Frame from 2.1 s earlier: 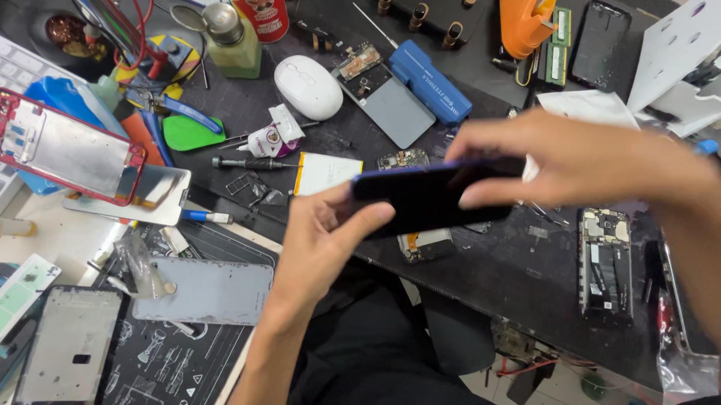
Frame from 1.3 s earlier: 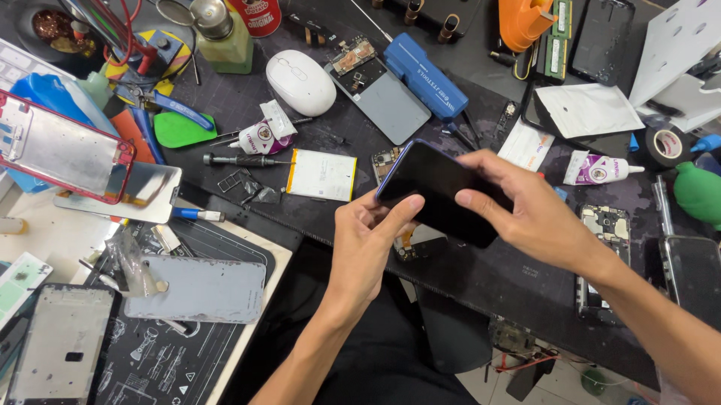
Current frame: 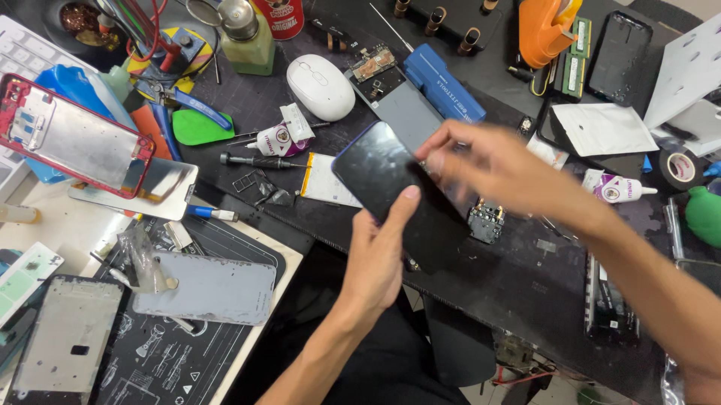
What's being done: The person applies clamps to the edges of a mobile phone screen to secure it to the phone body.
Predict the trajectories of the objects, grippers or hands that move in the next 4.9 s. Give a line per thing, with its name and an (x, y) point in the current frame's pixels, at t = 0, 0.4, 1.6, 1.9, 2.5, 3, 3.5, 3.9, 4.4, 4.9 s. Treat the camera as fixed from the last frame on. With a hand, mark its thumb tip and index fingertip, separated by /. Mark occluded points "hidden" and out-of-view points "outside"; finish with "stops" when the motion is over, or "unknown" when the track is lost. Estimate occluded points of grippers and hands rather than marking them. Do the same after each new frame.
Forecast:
blue smartphone: (400, 194) (331, 215) (232, 277) (230, 281) (264, 327) (271, 318) (254, 269) (254, 270) (277, 305) (274, 297)
black smartphone with clamps: (451, 18) hidden (317, 225) (327, 232) stops
copper screw clamp with black knob: (401, 7) hidden (205, 289) (220, 316) stops
copper screw clamp with black knob: hidden hidden (275, 204) (269, 204) (282, 218) (291, 228) (283, 193) stops
left hand: (412, 189)/(426, 178) (337, 204)/(356, 176) (229, 273)/(242, 224) (227, 281)/(241, 229) (260, 319)/(271, 276) (272, 314)/(282, 271) (259, 269)/(271, 229) (260, 272)/(270, 229) (281, 300)/(290, 262) (282, 297)/(293, 261)

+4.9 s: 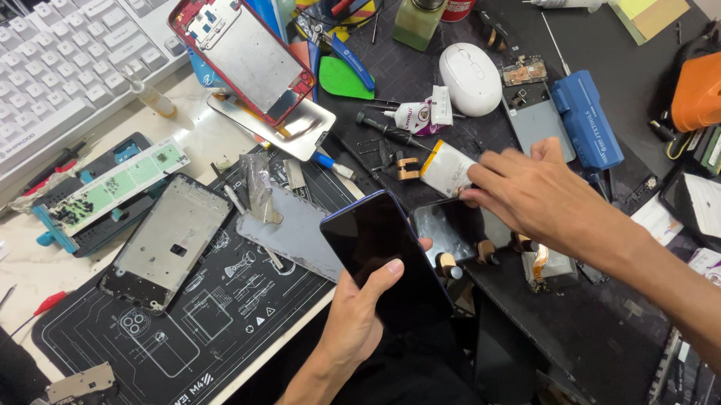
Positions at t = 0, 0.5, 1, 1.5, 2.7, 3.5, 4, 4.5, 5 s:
blue smartphone: (385, 261) (388, 266) (390, 263) (386, 248) (388, 229) (386, 228) (392, 225) stops
copper screw clamp with black knob: hidden (472, 194) (474, 191) (473, 186) (507, 123) stops
copper screw clamp with black knob: (448, 266) (448, 266) (448, 266) (448, 266) (448, 266) (480, 237) (487, 237) (492, 235) (495, 236)
left hand: (399, 263)/(408, 234) (403, 267)/(410, 235) (404, 265)/(412, 230) (402, 252)/(409, 220) (401, 234)/(411, 199) (387, 225)/(416, 205) (392, 224)/(424, 201) (396, 221)/(421, 195) (399, 222)/(424, 195)
right hand: (469, 203)/(477, 184) (476, 213)/(467, 186) (475, 219)/(462, 180) (476, 210)/(471, 177) (496, 134)/(506, 109) (449, 254)/(465, 237) (459, 258)/(469, 231) (463, 252)/(465, 229) (464, 253)/(465, 227)

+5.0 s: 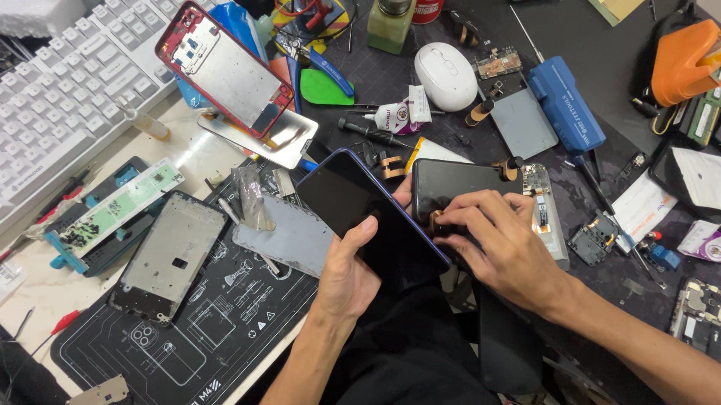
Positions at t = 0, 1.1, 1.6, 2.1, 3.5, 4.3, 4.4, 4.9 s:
blue smartphone: (373, 222) (372, 219) (372, 219) (370, 215) (355, 215) (296, 245) (297, 247) (294, 253)
copper screw clamp with black knob: (438, 222) (439, 217) (436, 218) (434, 219) (406, 213) (333, 263) (315, 272) (285, 271)
left hand: (373, 219)/(400, 191) (372, 218)/(400, 194) (372, 217)/(397, 191) (369, 210)/(398, 188) (353, 208)/(371, 177) (334, 262)/(317, 200) (337, 267)/(316, 205) (340, 265)/(321, 208)
right hand: (444, 245)/(442, 219) (452, 241)/(438, 232) (447, 244)/(438, 223) (446, 239)/(436, 223) (424, 223)/(426, 200) (422, 245)/(413, 221) (415, 253)/(401, 231) (409, 279)/(372, 262)

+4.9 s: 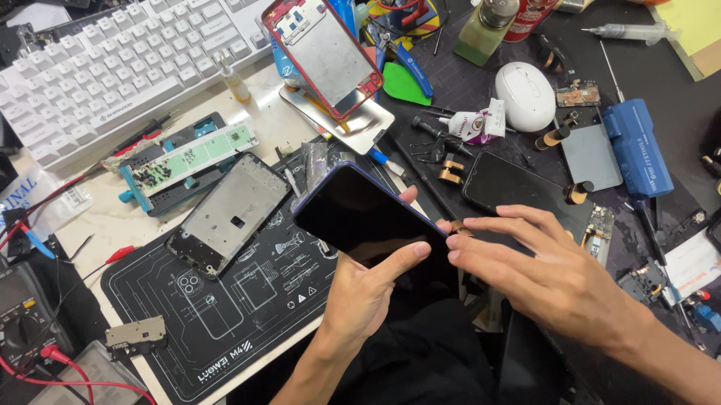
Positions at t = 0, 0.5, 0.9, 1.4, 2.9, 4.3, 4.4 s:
blue smartphone: (377, 231) (363, 234) (389, 324) (394, 330) (395, 321) (372, 256) (369, 254)
copper screw clamp with black knob: (460, 230) (444, 238) (447, 239) (443, 233) (441, 229) (461, 237) (459, 238)
left hand: (423, 251)/(409, 193) (416, 250)/(405, 203) (433, 275)/(419, 259) (435, 275)/(425, 265) (433, 266)/(422, 260) (423, 261)/(413, 220) (423, 258)/(416, 219)
right hand: (489, 279)/(462, 254) (470, 260)/(456, 236) (457, 254)/(472, 237) (466, 244)/(463, 265) (460, 228)/(463, 264) (435, 260)/(441, 210) (435, 269)/(428, 228)

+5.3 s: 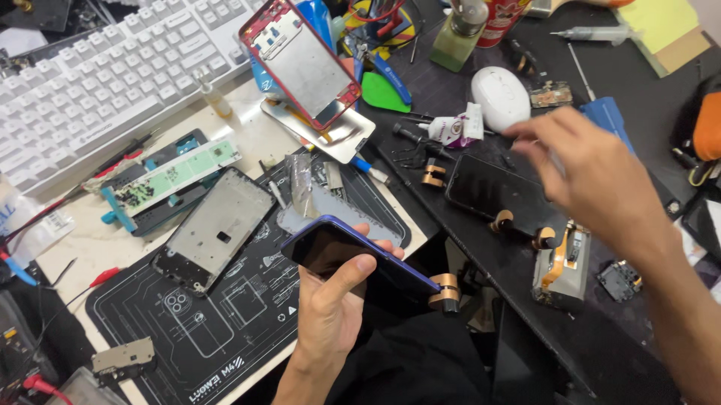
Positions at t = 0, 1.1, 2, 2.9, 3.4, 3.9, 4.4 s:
blue smartphone: (360, 264) (362, 276) (375, 324) (379, 318) (386, 312) (444, 321) (418, 301)
copper screw clamp with black knob: hidden (440, 261) (424, 264) (428, 264) (436, 261) hidden hidden
copper screw clamp with black knob: (446, 292) (431, 243) (421, 236) (422, 236) (427, 236) (401, 253) (378, 269)
left hand: (368, 260)/(363, 230) (405, 281)/(397, 248) (409, 293)/(398, 279) (410, 288)/(403, 270) (417, 285)/(411, 265) (458, 321)/(459, 282) (430, 296)/(443, 251)
right hand: (518, 158)/(511, 140) (454, 281)/(438, 260) (450, 265)/(439, 289) (436, 282)/(451, 256) (444, 275)/(449, 273) (454, 347)/(442, 291) (463, 341)/(441, 313)

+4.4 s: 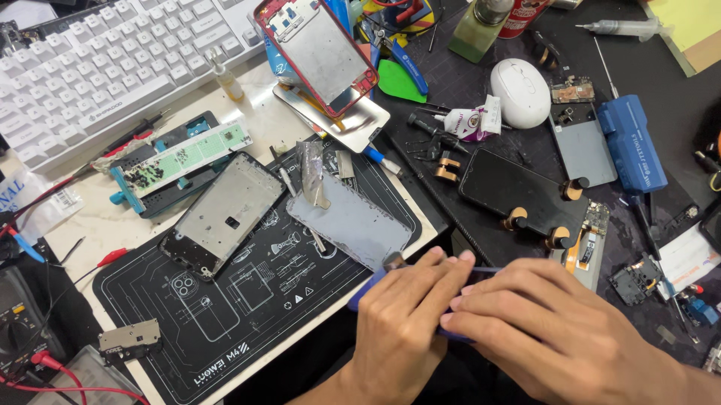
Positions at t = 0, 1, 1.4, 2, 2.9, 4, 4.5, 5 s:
blue smartphone: (434, 298) (395, 200) (390, 204) (347, 205) (346, 208) (365, 371) (357, 369) (360, 214)
copper screw clamp with black knob: hidden (375, 248) (368, 247) (327, 253) (322, 249) (321, 338) (320, 339) (327, 233)
copper screw clamp with black knob: (394, 263) (330, 191) (327, 196) (273, 208) (270, 203) (224, 393) (229, 397) (299, 179)
copper screw clamp with black knob: (447, 169) (447, 169) (447, 169) (459, 163) (495, 181) hidden hidden (478, 231)
left hand: (445, 293)/(463, 249) (454, 261)/(444, 216) (441, 240)/(437, 214) (402, 238)/(409, 218) (399, 243)/(407, 225) (381, 402)/(402, 398) (374, 397)/(403, 387) (394, 241)/(397, 216)
right hand: (478, 341)/(458, 311) (470, 246)/(465, 239) (492, 219)/(494, 213) (467, 176)/(466, 144) (497, 199)/(494, 160) (460, 357)/(486, 336) (453, 345)/(475, 331) (480, 223)/(453, 221)

